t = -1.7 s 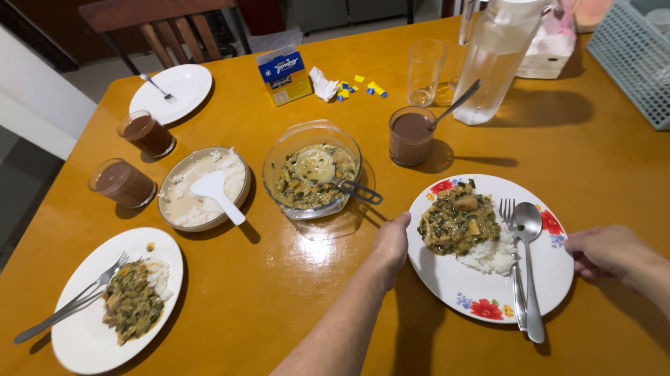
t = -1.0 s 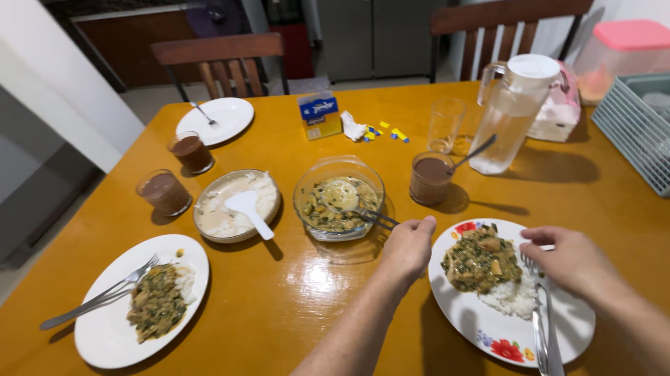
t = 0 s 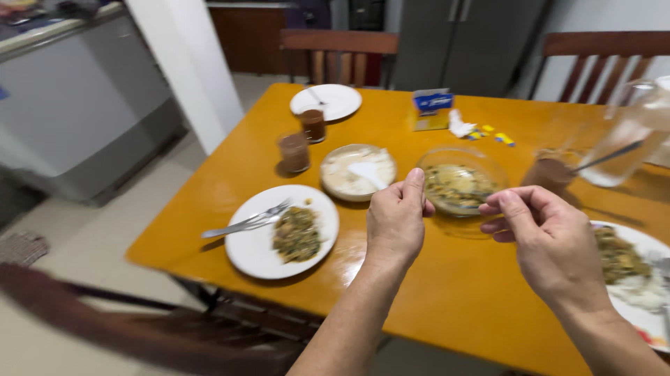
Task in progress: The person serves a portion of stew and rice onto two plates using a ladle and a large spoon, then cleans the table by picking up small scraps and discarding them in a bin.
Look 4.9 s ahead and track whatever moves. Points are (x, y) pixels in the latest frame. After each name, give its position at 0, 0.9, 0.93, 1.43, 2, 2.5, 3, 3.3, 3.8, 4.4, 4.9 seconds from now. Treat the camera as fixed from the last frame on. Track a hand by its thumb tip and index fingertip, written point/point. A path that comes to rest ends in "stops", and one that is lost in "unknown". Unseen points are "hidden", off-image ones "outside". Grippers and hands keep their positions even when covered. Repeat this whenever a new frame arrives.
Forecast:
bowl of rice with white paddle: (357, 172) (357, 172) (357, 172) (357, 172) (357, 172) (357, 172) (357, 172) (362, 174) (362, 179) (372, 172) (370, 163)
left hand: (417, 172)/(422, 212) (320, 191)/(321, 185) (328, 188)/(328, 183) (428, 163)/(424, 177) (434, 178)/(416, 198) (434, 171)/(421, 198) (414, 160)/(408, 181) (341, 151)/(326, 158) (329, 157)/(326, 178) (340, 140)/(336, 165) (373, 137)/(360, 141)
right hand: (507, 196)/(492, 207) (413, 213)/(410, 215) (420, 210)/(417, 212) (519, 172)/(518, 174) (512, 176)/(510, 174) (507, 173)/(507, 173) (454, 161)/(452, 158) (415, 167)/(419, 165) (394, 186)/(402, 196) (401, 180)/(400, 187) (403, 159)/(409, 153)

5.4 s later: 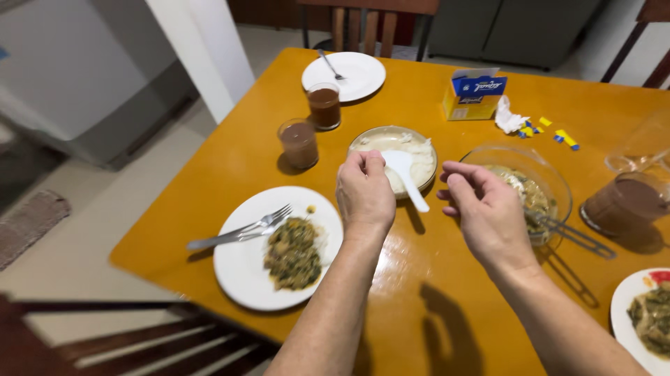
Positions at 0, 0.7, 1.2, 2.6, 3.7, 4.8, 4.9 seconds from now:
left hand: (373, 152)/(377, 165) (124, 202)/(176, 238) outside outside/(8, 53) outside outside outside
right hand: (453, 178)/(443, 169) (271, 208)/(263, 198) outside (8, 41)/(25, 52) outside outside outside

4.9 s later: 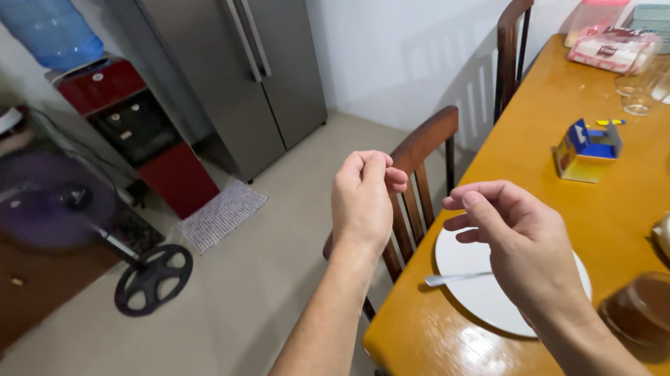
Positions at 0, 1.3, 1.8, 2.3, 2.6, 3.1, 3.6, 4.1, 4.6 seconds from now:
blue and yellow sweetener box: (587, 153) (587, 153) (587, 153) (587, 153) (587, 153) (587, 153) (585, 161) (592, 122) (576, 74)
left hand: (378, 152)/(391, 163) (327, 63)/(334, 61) (408, 36)/(413, 36) (498, 48)/(502, 48) (535, 56)/(543, 54) (565, 111)/(627, 84) (562, 150)/(613, 145) (570, 109)/(602, 103) (555, 60)/(575, 51)
right hand: (471, 195)/(456, 198) (361, 68)/(366, 69) (447, 43)/(455, 44) (528, 92)/(552, 92) (549, 119)/(582, 120) (568, 156)/(639, 162) (563, 159)/(612, 163) (572, 120)/(610, 113) (560, 70)/(586, 64)

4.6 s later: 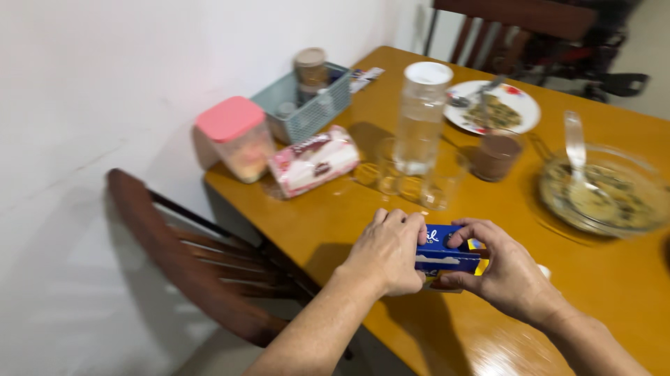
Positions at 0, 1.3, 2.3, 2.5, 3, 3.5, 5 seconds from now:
blue and yellow sweetener box: (445, 256) (256, 113) (242, 93) (233, 106) stops
torn blue and yellow sachet scraps: (489, 258) (489, 258) (489, 258) (489, 258) (489, 258) (489, 258) (495, 242)
crumpled white tissue: (539, 284) (539, 284) (539, 284) (539, 284) (539, 284) (535, 268) hidden
left hand: (417, 276)/(415, 241) (223, 115)/(209, 93) (226, 83)/(193, 52) (253, 96)/(237, 75) (375, 165)/(379, 155) (457, 237)/(461, 215) (480, 250)/(494, 231)
right hand: (441, 279)/(455, 244) (260, 124)/(271, 101) (259, 131)/(269, 103) (278, 136)/(283, 121) (403, 189)/(411, 183) (521, 263)/(547, 248) (493, 253)/(501, 245)

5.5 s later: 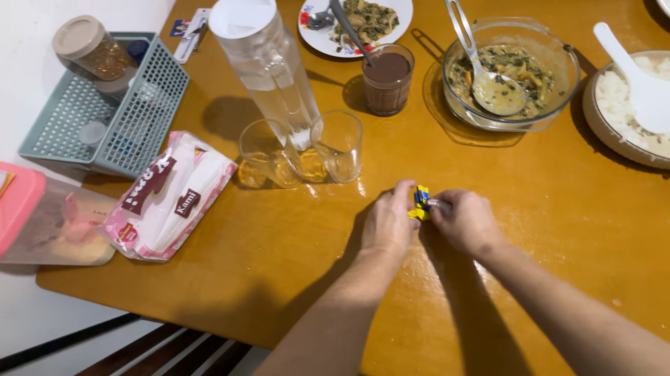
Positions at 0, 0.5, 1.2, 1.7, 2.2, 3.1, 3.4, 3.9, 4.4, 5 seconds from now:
torn blue and yellow sachet scraps: (420, 203) (412, 196) (414, 207) (410, 210) (414, 211) (407, 218) (407, 218) (406, 219) (410, 211) (421, 199)
left hand: (412, 225)/(412, 189) (404, 205)/(408, 186) (401, 217)/(403, 215) (408, 222)/(410, 219) (403, 220)/(410, 222) (386, 214)/(392, 194) (401, 238)/(389, 202) (400, 237)/(402, 218) (400, 231)/(397, 224) (386, 244)/(383, 234)
right hand: (435, 209)/(435, 201) (423, 224)/(411, 199) (423, 228)/(419, 221) (420, 229)/(415, 224) (417, 231)/(419, 222) (466, 194)/(452, 202) (439, 193)/(429, 199) (456, 195)/(443, 230) (411, 219)/(421, 202) (406, 213)/(412, 208)

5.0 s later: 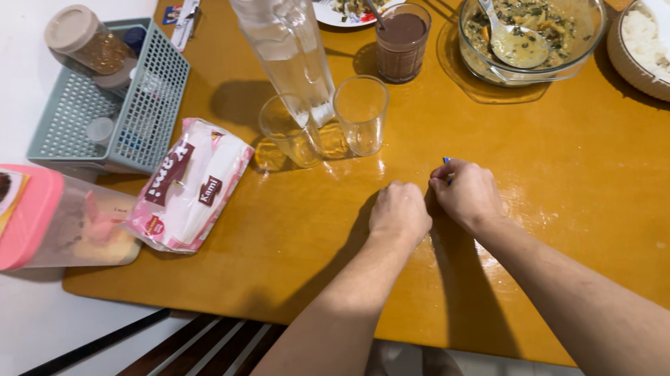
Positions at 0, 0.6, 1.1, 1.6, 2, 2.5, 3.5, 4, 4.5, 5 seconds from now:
torn blue and yellow sachet scraps: (447, 165) (392, 200) (389, 194) (466, 149) outside hidden hidden hidden hidden hidden
left hand: (416, 214)/(411, 205) (393, 203)/(382, 197) (389, 199)/(382, 199) (460, 155)/(451, 156) outside unknown
right hand: (433, 181)/(438, 175) (432, 173)/(444, 161) (446, 171)/(459, 174) (517, 146)/(505, 146) outside unknown

